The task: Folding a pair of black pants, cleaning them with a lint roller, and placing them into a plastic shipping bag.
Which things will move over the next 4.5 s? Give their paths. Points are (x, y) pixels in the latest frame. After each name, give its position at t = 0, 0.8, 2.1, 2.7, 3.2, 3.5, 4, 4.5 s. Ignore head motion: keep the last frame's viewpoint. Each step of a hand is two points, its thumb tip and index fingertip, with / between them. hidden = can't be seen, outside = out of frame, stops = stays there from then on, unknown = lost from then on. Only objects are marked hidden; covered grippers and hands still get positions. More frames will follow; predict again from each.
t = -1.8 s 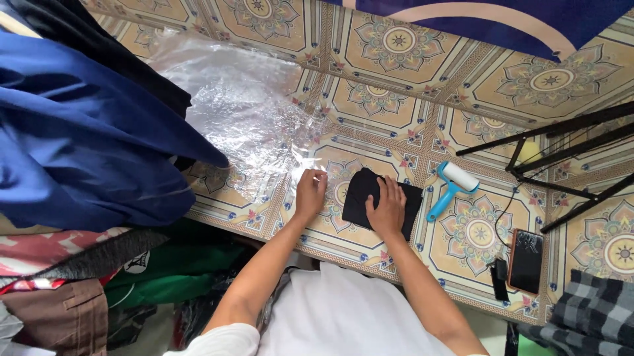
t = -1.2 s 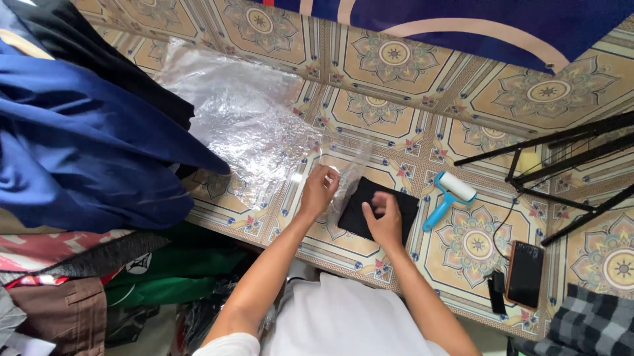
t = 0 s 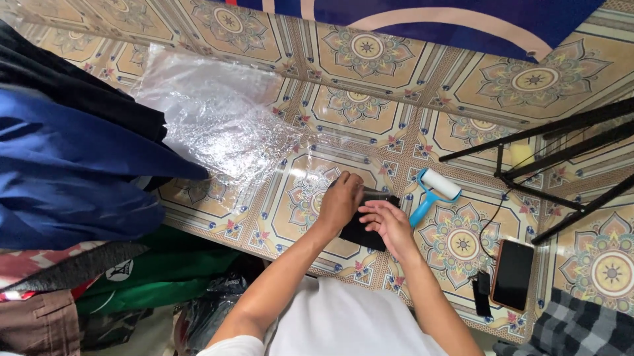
clear plastic bag: (339, 170) (368, 189) (363, 191) (348, 186) (331, 180) (318, 173) (309, 171) (310, 174)
left hand: (362, 190)/(361, 185) (395, 228)/(396, 225) (329, 153)/(324, 157) (285, 160)/(287, 165) (276, 170)/(278, 169) (267, 168)/(268, 167) (237, 164)/(230, 159) (340, 198)/(332, 172)
right hand: (377, 207)/(367, 203) (374, 170)/(366, 160) (327, 196)/(348, 150) (336, 205)/(346, 165) (333, 212)/(343, 172) (331, 213)/(339, 174) (337, 212)/(345, 177) (330, 221)/(338, 186)

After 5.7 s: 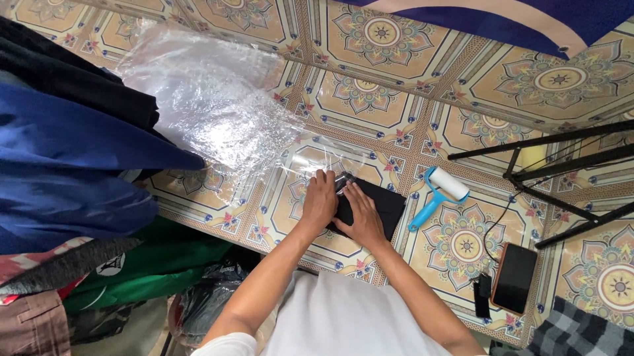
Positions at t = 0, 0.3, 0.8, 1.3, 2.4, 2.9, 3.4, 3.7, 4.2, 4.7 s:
folded black pants: (367, 209) (367, 209) (353, 223) (344, 224) (311, 221) (323, 185) (332, 183) (327, 184) (322, 183) (313, 175)
clear plastic bag: (317, 164) (313, 162) (291, 155) (284, 162) (280, 165) (315, 182) (333, 188) (338, 194) (336, 195) (329, 194)
left hand: (333, 196)/(330, 180) (327, 189)/(329, 173) (308, 182)/(309, 170) (296, 184)/(300, 182) (304, 194)/(320, 182) (339, 231)/(354, 226) (341, 249)/(355, 229) (302, 175)/(295, 176) (297, 176)/(299, 181) (307, 201)/(302, 203)
right hand: (333, 220)/(342, 189) (333, 220)/(344, 188) (361, 210)/(378, 187) (362, 220)/(355, 212) (330, 211)/(331, 198) (335, 174)/(348, 169) (349, 190)/(361, 177) (335, 191)/(349, 178) (340, 206)/(355, 190) (327, 189)/(336, 180)

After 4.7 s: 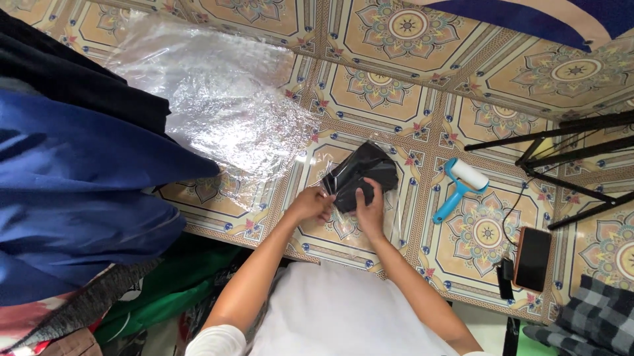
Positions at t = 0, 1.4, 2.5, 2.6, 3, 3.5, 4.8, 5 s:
folded black pants: (361, 176) (356, 173) (353, 167) (351, 165) (350, 161) (351, 165) (342, 178) (341, 178)
clear plastic bag: (359, 193) (354, 193) (351, 192) (349, 190) (349, 187) (351, 189) (346, 197) (346, 199)
left hand: (340, 202)/(332, 204) (322, 202)/(323, 205) (327, 209)/(325, 213) (327, 213)/(325, 218) (322, 214)/(322, 219) (321, 212)/(323, 216) (319, 216)/(321, 221) (319, 217)/(321, 222)
right hand: (356, 188)/(363, 177) (333, 197)/(338, 177) (336, 198)/(330, 174) (332, 191)/(326, 172) (331, 189)/(326, 167) (348, 201)/(356, 172) (359, 204)/(368, 181) (357, 200)/(367, 176)

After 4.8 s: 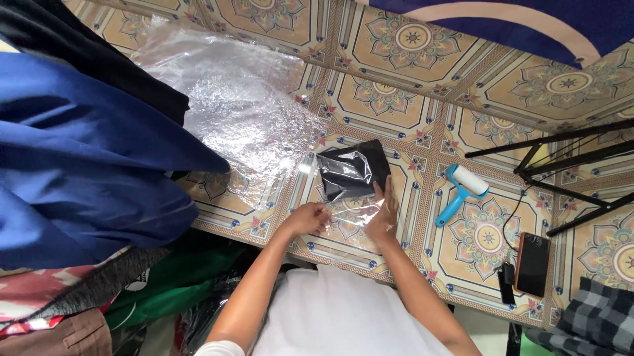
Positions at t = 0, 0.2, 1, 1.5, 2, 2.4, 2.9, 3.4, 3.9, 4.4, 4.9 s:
folded black pants: (354, 172) (353, 173) (354, 176) (356, 172) (366, 192) (366, 192) (365, 197) (366, 192) (367, 165) (371, 161) (372, 168)
clear plastic bag: (354, 197) (353, 198) (353, 201) (354, 198) (358, 208) (357, 217) (358, 220) (358, 217) (360, 200) stops
left hand: (327, 215)/(328, 220) (326, 216)/(328, 221) (328, 215)/(325, 220) (329, 215)/(326, 220) (330, 216)/(326, 219) (326, 221)/(322, 214) (348, 187)/(348, 176) (363, 201)/(367, 178) (365, 170)/(367, 148) (363, 169)/(359, 146) (364, 180)/(354, 156)
right hand: (365, 205)/(375, 182) (364, 202)/(374, 178) (373, 212)/(373, 191) (361, 229)/(373, 192) (358, 244)/(365, 220) (358, 279)/(345, 260) (372, 196)/(379, 176) (366, 200)/(374, 180) (369, 168)/(375, 148) (370, 164)/(375, 145) (370, 171)/(373, 149)

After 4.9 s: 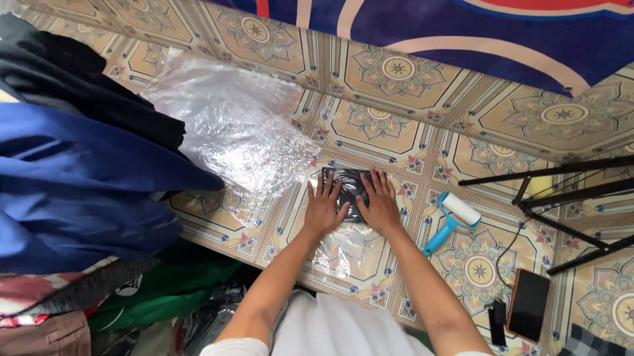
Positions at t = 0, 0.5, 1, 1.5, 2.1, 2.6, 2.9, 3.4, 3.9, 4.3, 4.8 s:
left hand: (349, 205)/(341, 180) (351, 208)/(343, 184) (350, 208)/(343, 184) (350, 207)/(343, 184) (352, 206)/(340, 181) (351, 205)/(337, 177) (346, 202)/(326, 174) (334, 204)/(317, 191) (333, 202)/(330, 203) (342, 205)/(327, 200) (342, 208)/(326, 199)

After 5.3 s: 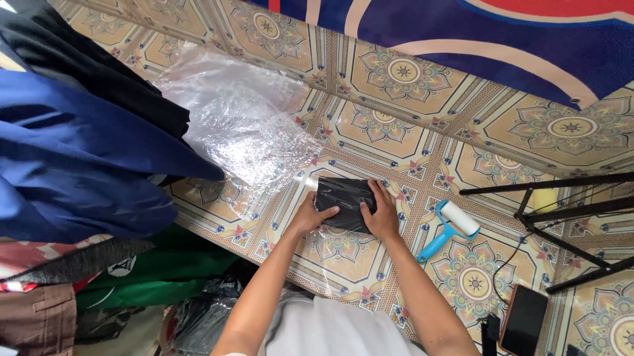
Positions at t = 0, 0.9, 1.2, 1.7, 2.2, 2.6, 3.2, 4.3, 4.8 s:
folded black pants: (349, 205) (349, 204) (349, 205) (350, 205) (354, 207) (356, 205) (355, 191) stops
clear plastic bag: (346, 229) (345, 229) (346, 230) (348, 229) (351, 229) (354, 225) (354, 216) stops
left hand: (338, 206)/(322, 197) (340, 209)/(324, 198) (340, 209)/(324, 198) (335, 211)/(319, 199) (346, 214)/(328, 200) (341, 223)/(323, 194) (344, 209)/(321, 195) (332, 223)/(335, 218) (334, 222)/(335, 219)
right hand: (364, 204)/(369, 182) (364, 202)/(367, 184) (364, 201)/(367, 183) (378, 198)/(389, 183) (373, 214)/(388, 214) (373, 213)/(394, 203) (380, 218)/(388, 205) (378, 221)/(379, 222) (372, 225)/(369, 224)

